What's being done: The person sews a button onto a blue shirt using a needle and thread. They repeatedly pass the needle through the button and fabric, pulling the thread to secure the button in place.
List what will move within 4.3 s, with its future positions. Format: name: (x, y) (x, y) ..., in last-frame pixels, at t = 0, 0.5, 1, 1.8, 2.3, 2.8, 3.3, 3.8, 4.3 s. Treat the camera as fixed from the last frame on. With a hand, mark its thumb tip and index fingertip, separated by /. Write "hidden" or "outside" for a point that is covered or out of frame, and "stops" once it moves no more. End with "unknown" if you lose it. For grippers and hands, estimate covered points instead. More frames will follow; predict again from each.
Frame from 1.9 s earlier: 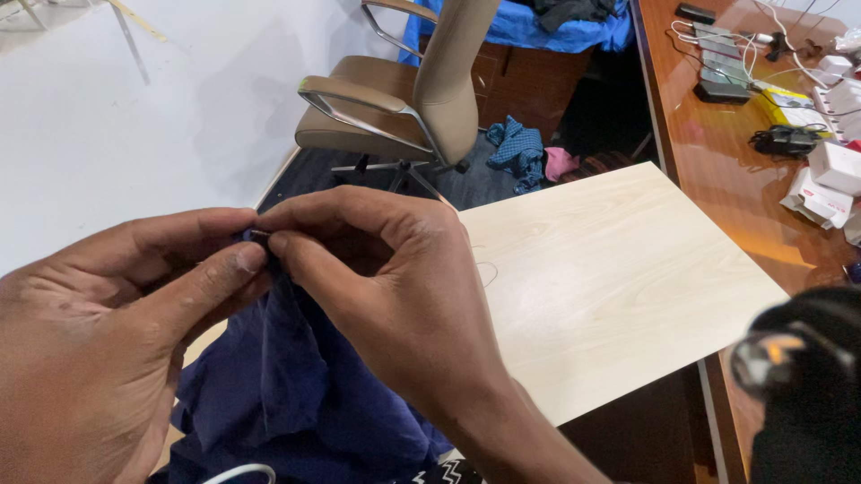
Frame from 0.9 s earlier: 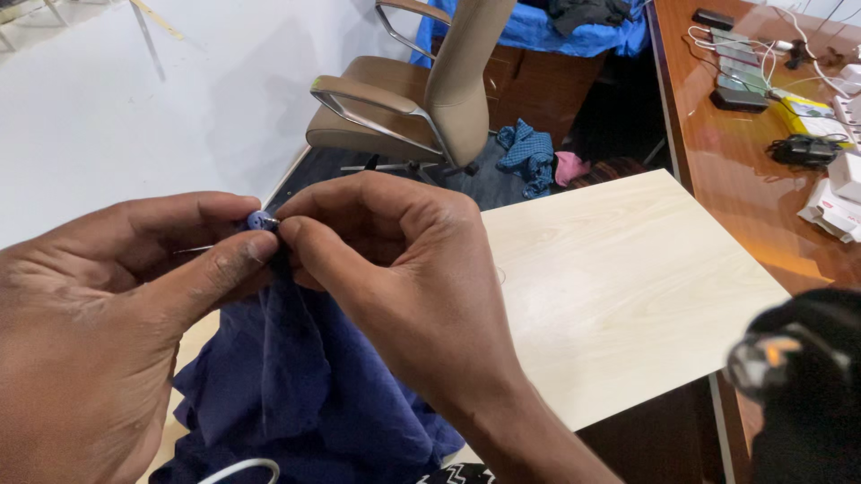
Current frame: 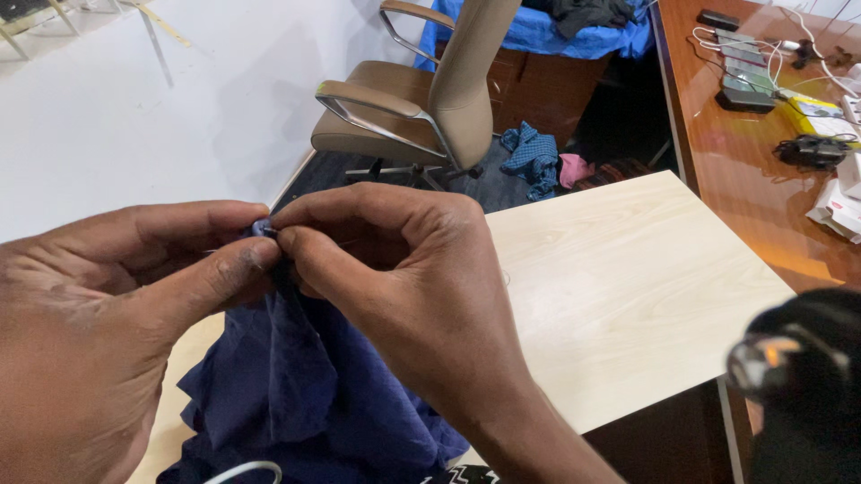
left hand: (248, 250)/(246, 229) (242, 245)/(252, 222) (242, 251)/(246, 228) (239, 253)/(245, 233) (232, 252)/(251, 223) (238, 256)/(255, 232) (225, 250)/(243, 227) stops
right hand: (294, 238)/(280, 225) (294, 239)/(279, 226) (300, 247)/(285, 234) (295, 246)/(282, 228) (293, 248)/(282, 232) stops

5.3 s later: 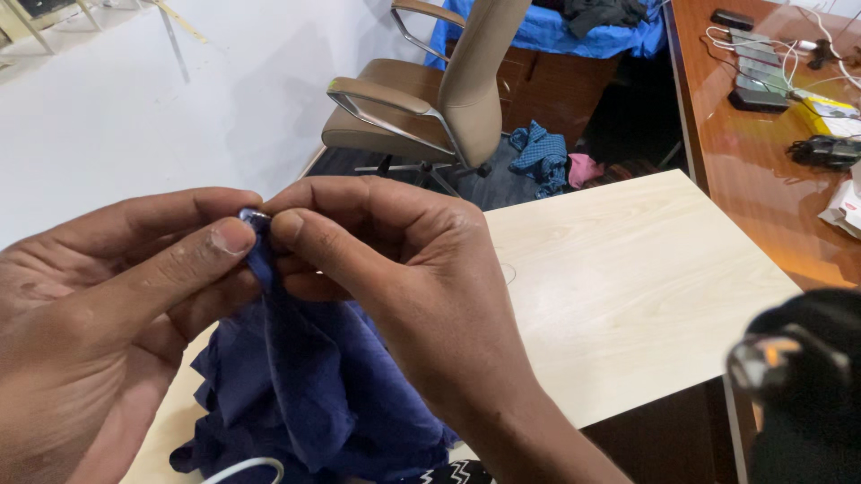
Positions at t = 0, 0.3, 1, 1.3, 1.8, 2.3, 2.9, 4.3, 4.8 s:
dark blue shirt: (307, 370) (305, 371) (299, 371) (299, 373) (299, 374) (300, 380) (303, 383) (296, 383) (294, 383)
small metal screw: (264, 215) (260, 223) (256, 218) (259, 218) (248, 223) (253, 229) (260, 232) (249, 238) (244, 229)
left hand: (221, 233)/(244, 217) (226, 239)/(244, 214) (216, 234)/(236, 211) (220, 236)/(234, 209) (210, 239)/(228, 211) (213, 242)/(233, 211) (218, 250)/(235, 219) (204, 253)/(218, 228) (201, 249)/(216, 218)
right hand: (293, 222)/(274, 210) (289, 231)/(270, 218) (284, 226)/(268, 209) (288, 228)/(272, 211) (279, 235)/(262, 214) (281, 239)/(265, 224) (279, 239)/(265, 226) (272, 245)/(261, 227) (272, 233)/(257, 217)

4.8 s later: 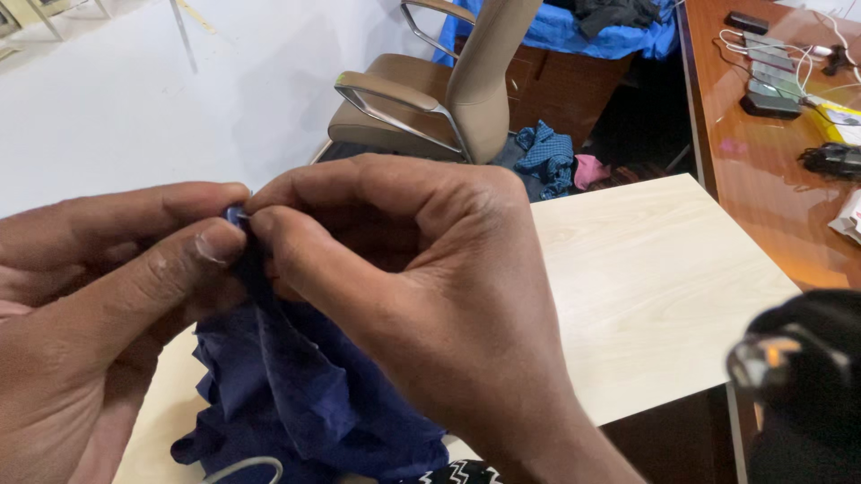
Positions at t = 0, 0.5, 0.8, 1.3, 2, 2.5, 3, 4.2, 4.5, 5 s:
small metal screw: (246, 216) (240, 219) (244, 221) (234, 219) (245, 218) (241, 217) (231, 217) (269, 211) (257, 219) (251, 226)
left hand: (204, 236)/(220, 204) (197, 236)/(213, 205) (198, 237)/(213, 201) (196, 234)/(211, 199) (195, 234)/(213, 202) (196, 238)/(209, 199) (194, 238)/(212, 210) (221, 248)/(237, 229) (243, 261)/(235, 223) (243, 259)/(231, 215)
right hand: (275, 222)/(260, 204) (264, 231)/(249, 213) (263, 229)/(249, 215) (261, 237)/(244, 215) (264, 227)/(250, 213) (264, 227)/(248, 210) (257, 228)/(246, 204) (283, 223)/(277, 202) (293, 219)/(285, 205) (298, 217)/(277, 211)

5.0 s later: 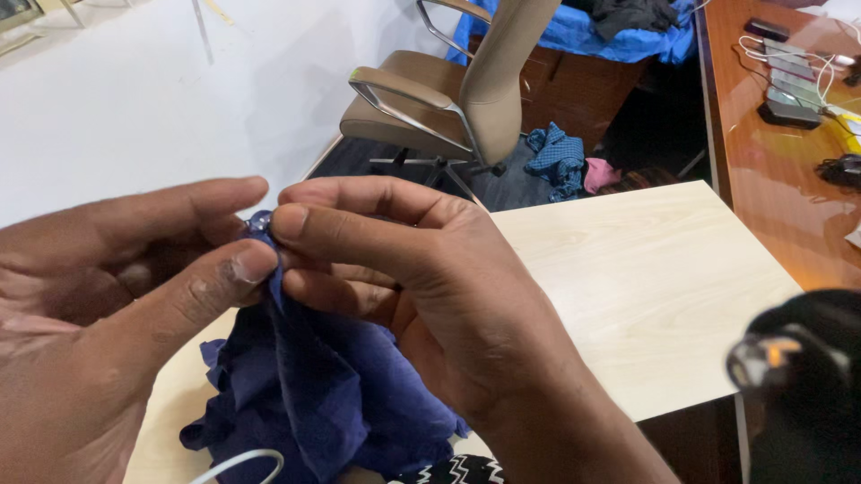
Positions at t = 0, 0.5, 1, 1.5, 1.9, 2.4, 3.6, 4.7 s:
dark blue shirt: (316, 370) (311, 370) (312, 362) (293, 376) stops
small metal screw: (268, 222) (275, 219) (281, 202) (254, 231) (256, 230) (261, 228) (260, 224) (253, 220)
left hand: (256, 254)/(245, 209) (257, 262)/(256, 220) (235, 247)/(217, 206) (236, 252)/(223, 212) (236, 250)/(222, 205) (237, 250)/(219, 206) (242, 250)/(216, 200) (225, 254)/(193, 198)
right hand: (315, 215)/(294, 207) (315, 209)/(294, 214) (316, 210)/(292, 173) (274, 237)/(265, 214) (278, 238)/(269, 216) (284, 236)/(270, 220) (286, 235)/(268, 211) (283, 227)/(266, 207)

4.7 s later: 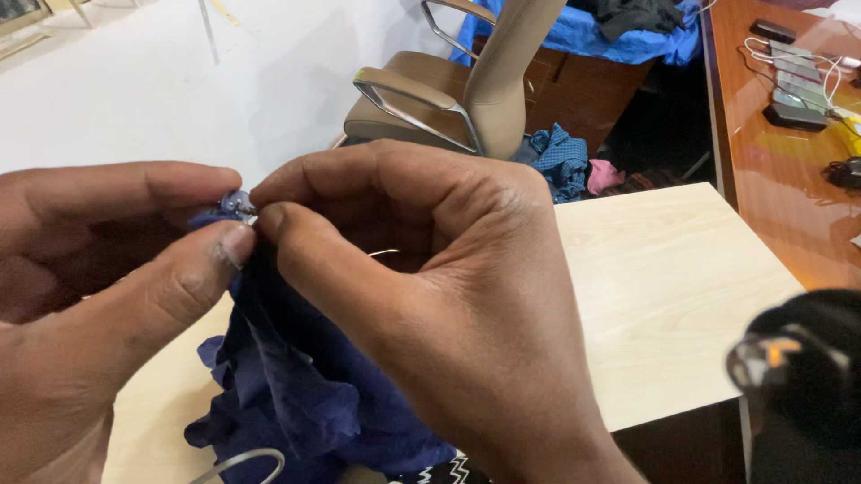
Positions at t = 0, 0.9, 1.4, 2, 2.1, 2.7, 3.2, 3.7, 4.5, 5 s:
small metal screw: (252, 211) (247, 206) (251, 194) (246, 218) (246, 220) (245, 207) (239, 209) (269, 179) (233, 196) (236, 199)
left hand: (224, 247)/(193, 191) (227, 239)/(207, 186) (215, 238)/(200, 185) (217, 246)/(188, 192) (219, 250)/(190, 193) (227, 245)/(204, 195) (212, 238)/(216, 194) (199, 227)/(223, 208) (196, 213)/(188, 180) (200, 222)/(201, 187)
right hand: (281, 218)/(265, 199) (283, 214)/(267, 195) (286, 204)/(267, 181) (269, 225)/(259, 203) (264, 222)/(256, 204) (275, 209)/(261, 191) (270, 213)/(251, 211) (299, 188)/(257, 201) (267, 210)/(261, 198) (267, 210)/(266, 196)

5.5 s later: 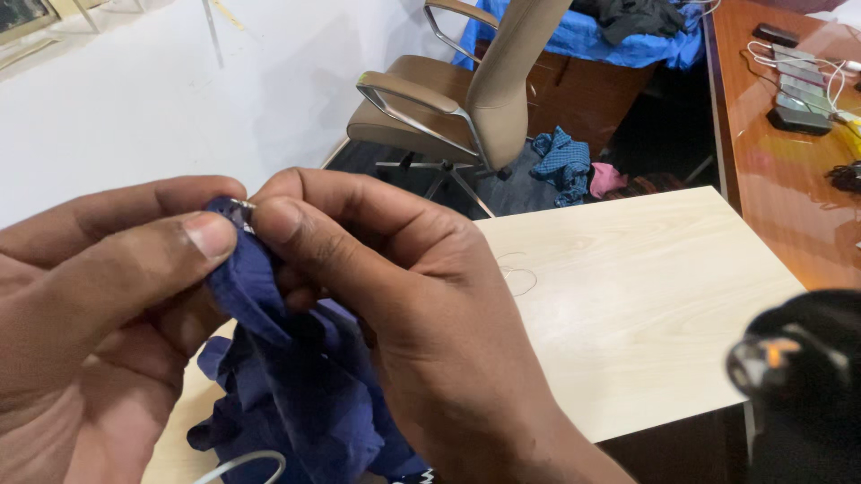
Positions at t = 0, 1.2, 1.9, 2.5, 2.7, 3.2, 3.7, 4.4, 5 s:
dark blue shirt: (293, 363) (285, 345) (296, 362) (270, 350) (248, 346) (210, 331) (280, 336) (313, 348) (306, 366)
small metal screw: (248, 206) (229, 188) (228, 185) (256, 191) (249, 193) (219, 170) (227, 148) (243, 169) (255, 216)
left hand: (201, 231)/(216, 208) (174, 196)/(183, 169) (203, 221)/(200, 186) (208, 222)/(203, 199) (178, 210)/(205, 193) (130, 189)/(159, 171) (166, 188)/(166, 153) (210, 205)/(204, 172) (227, 259)/(209, 204)
right hand: (289, 209)/(254, 220) (278, 193)/(262, 188) (266, 194)/(262, 169) (303, 195)/(266, 203) (307, 188)/(262, 202) (289, 176)/(244, 180) (272, 177)/(264, 146) (287, 186)/(280, 160) (282, 230)/(277, 235)

